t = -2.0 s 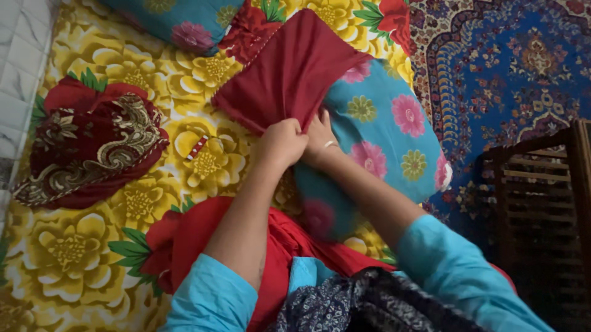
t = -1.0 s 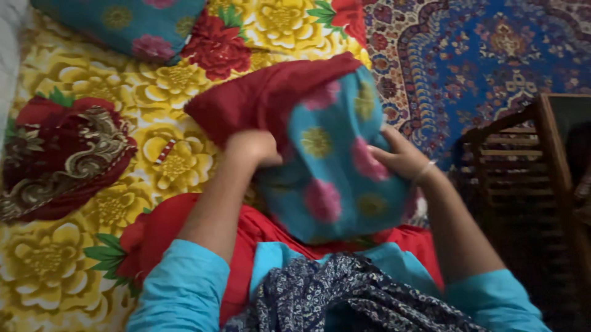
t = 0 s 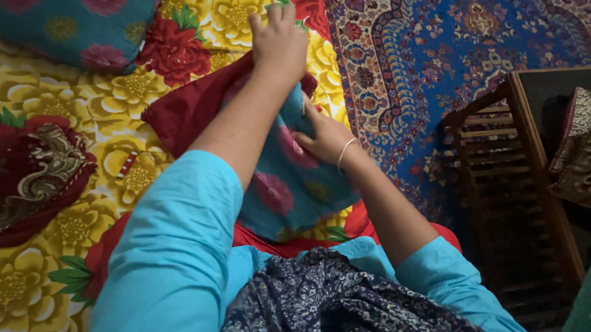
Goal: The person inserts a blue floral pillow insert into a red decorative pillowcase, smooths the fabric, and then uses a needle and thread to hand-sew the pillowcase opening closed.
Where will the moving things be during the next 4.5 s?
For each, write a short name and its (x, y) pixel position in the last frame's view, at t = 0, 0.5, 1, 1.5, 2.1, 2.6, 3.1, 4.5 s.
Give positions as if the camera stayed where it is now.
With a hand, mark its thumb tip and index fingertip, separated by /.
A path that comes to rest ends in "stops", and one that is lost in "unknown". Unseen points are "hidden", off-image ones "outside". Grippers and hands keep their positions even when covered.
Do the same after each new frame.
blue floral pillow insert: (295, 166) (284, 164) (286, 163) (293, 182) (304, 189) (301, 198) (329, 167) (349, 177)
red embroidered pillowcase: (203, 103) (202, 105) (217, 105) (238, 105) (259, 109) (282, 107) (330, 89) (322, 102)
left hand: (295, 46)/(294, 37) (318, 90)/(317, 84) (325, 79)/(322, 76) (318, 92)/(316, 92) (319, 146)/(311, 148) (331, 163)/(320, 153) (258, 128)/(253, 122) (304, 151)/(295, 146)
right hand: (295, 139)/(303, 89) (290, 135)/(295, 122) (307, 134)/(311, 106) (303, 137)/(308, 114) (341, 121)/(349, 106) (347, 149)/(355, 149) (401, 139)/(405, 140) (330, 167)/(328, 159)

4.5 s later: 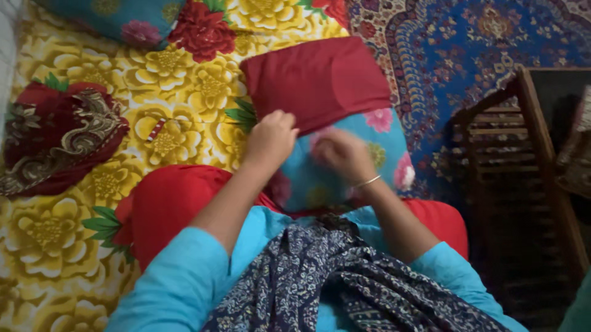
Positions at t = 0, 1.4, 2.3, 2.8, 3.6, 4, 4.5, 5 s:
blue floral pillow insert: (342, 159) (333, 163) (325, 167) (331, 176) (371, 153) (384, 160) (366, 158) (389, 157)
red embroidered pillowcase: (316, 83) (295, 87) (308, 96) (319, 110) (355, 91) (364, 93) (368, 93) (346, 102)
left hand: (297, 131)/(289, 127) (366, 100)/(361, 100) (289, 148)/(271, 138) (291, 172)/(270, 172) (268, 122)/(263, 121) (340, 157)/(351, 126) (333, 139)/(336, 135) (289, 183)/(291, 179)
right hand: (323, 149)/(321, 142) (348, 146)/(356, 116) (382, 133)/(376, 128) (379, 148)/(385, 162) (310, 147)/(309, 135) (331, 175)/(341, 159) (340, 173)/(358, 146) (321, 160)/(326, 142)

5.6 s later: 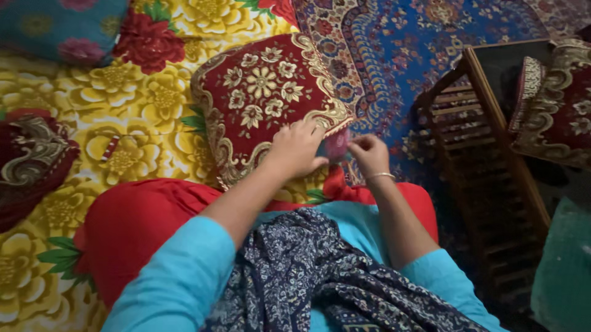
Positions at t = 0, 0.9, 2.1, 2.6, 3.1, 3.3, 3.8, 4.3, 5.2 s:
blue floral pillow insert: (336, 145) (350, 157) hidden (293, 140) (303, 148) (296, 157) (293, 167) (265, 168) (265, 168)
red embroidered pillowcase: (268, 101) (271, 105) (348, 24) (302, 78) (298, 82) (304, 88) (264, 97) (262, 105) (259, 111)
left hand: (326, 163)/(319, 133) (337, 167)/(332, 163) (356, 83)/(359, 71) (241, 147)/(236, 148) (296, 124)/(289, 110) (302, 136)/(293, 134) (294, 154)/(284, 159) (254, 90)/(233, 66) (265, 120)/(243, 87)
right hand: (345, 144)/(350, 142) (346, 138)/(343, 136) (368, 65)/(373, 46) (283, 159)/(283, 131) (259, 189)/(260, 160) (305, 154)/(306, 149) (311, 113)/(331, 85) (275, 76)/(284, 38) (285, 118)/(287, 85)

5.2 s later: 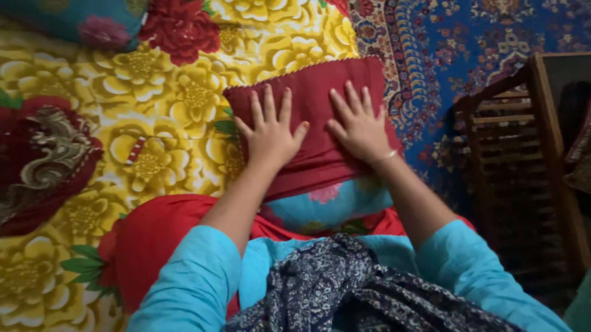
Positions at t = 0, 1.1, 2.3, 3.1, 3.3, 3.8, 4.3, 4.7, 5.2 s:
blue floral pillow insert: (325, 203) (325, 203) (318, 184) (354, 179) (357, 182) (358, 175) stops
red embroidered pillowcase: (309, 124) (309, 124) (329, 104) (338, 103) (339, 101) (341, 98) (334, 94) stops
thin white fabric strip: hidden hidden hidden hidden (363, 148) (373, 169) (475, 178) stops
left hand: (306, 126)/(286, 89) (264, 106)/(254, 112) (281, 92)/(261, 70) (345, 139)/(342, 140) (343, 128)/(342, 130) (347, 134)/(346, 139) (323, 122)/(322, 124) (324, 124)/(322, 126) (323, 128)/(321, 129)
right hand: (326, 125)/(332, 90) (331, 142)/(343, 109) (355, 174)/(359, 168) (369, 169)/(373, 165) (372, 168)/(376, 163) (350, 168)/(347, 159) (492, 160)/(482, 163) (528, 159)/(517, 165) (518, 157)/(512, 162)

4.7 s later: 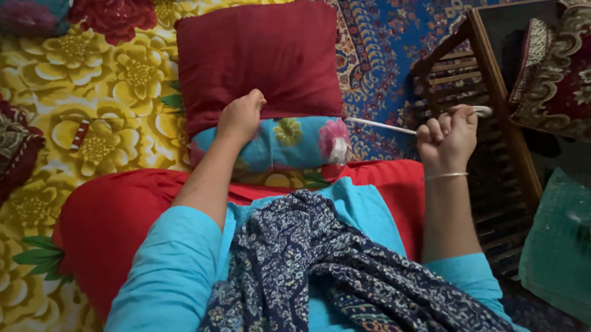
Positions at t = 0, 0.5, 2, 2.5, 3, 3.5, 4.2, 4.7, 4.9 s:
blue floral pillow insert: (280, 143) (280, 143) (280, 143) (280, 143) (280, 143) (259, 152) (237, 126) (235, 133) (242, 136)
red embroidered pillowcase: (259, 63) (262, 65) (241, 76) (241, 76) (241, 76) (253, 70) (239, 61) (230, 62) (226, 65)
thin white fabric strip: (414, 132) (416, 130) (365, 118) (316, 146) (9, 39) (2, 56) outside stops
left hand: (260, 99)/(261, 101) (262, 103)/(261, 105) (320, 138)/(315, 104) (316, 146)/(317, 149) (161, 79)/(138, 75) (323, 172)/(322, 153) (281, 115)/(281, 111) (283, 125)/(285, 118) (289, 145)/(294, 135)
right hand: (468, 104)/(458, 112) (460, 104)/(454, 110) (364, 129)/(357, 133) (359, 128)/(364, 117) (362, 132)/(360, 132) (339, 140)/(337, 151) (310, 141)/(304, 135) (316, 158)/(319, 156) (317, 161)/(324, 156)

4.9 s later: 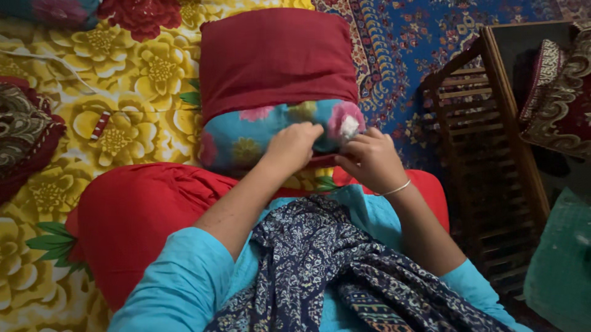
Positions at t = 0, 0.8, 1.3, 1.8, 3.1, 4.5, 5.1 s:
blue floral pillow insert: (275, 131) (277, 127) (261, 133) (264, 128) (201, 132) (199, 106) (198, 87)
red embroidered pillowcase: (277, 63) (280, 60) (273, 65) (276, 68) (294, 100) (288, 109) (287, 106)
left hand: (310, 146)/(316, 137) (322, 160)/(313, 152) (330, 153)/(320, 147) (303, 165)/(289, 151) (185, 97)/(180, 106) (193, 108)/(190, 117) (204, 82)/(206, 91)
right hand: (337, 163)/(344, 159) (367, 126)/(366, 121) (341, 146)/(334, 147) (350, 118)/(352, 126) (239, 167)/(218, 150) (228, 150)/(208, 128) (217, 121)/(204, 106)

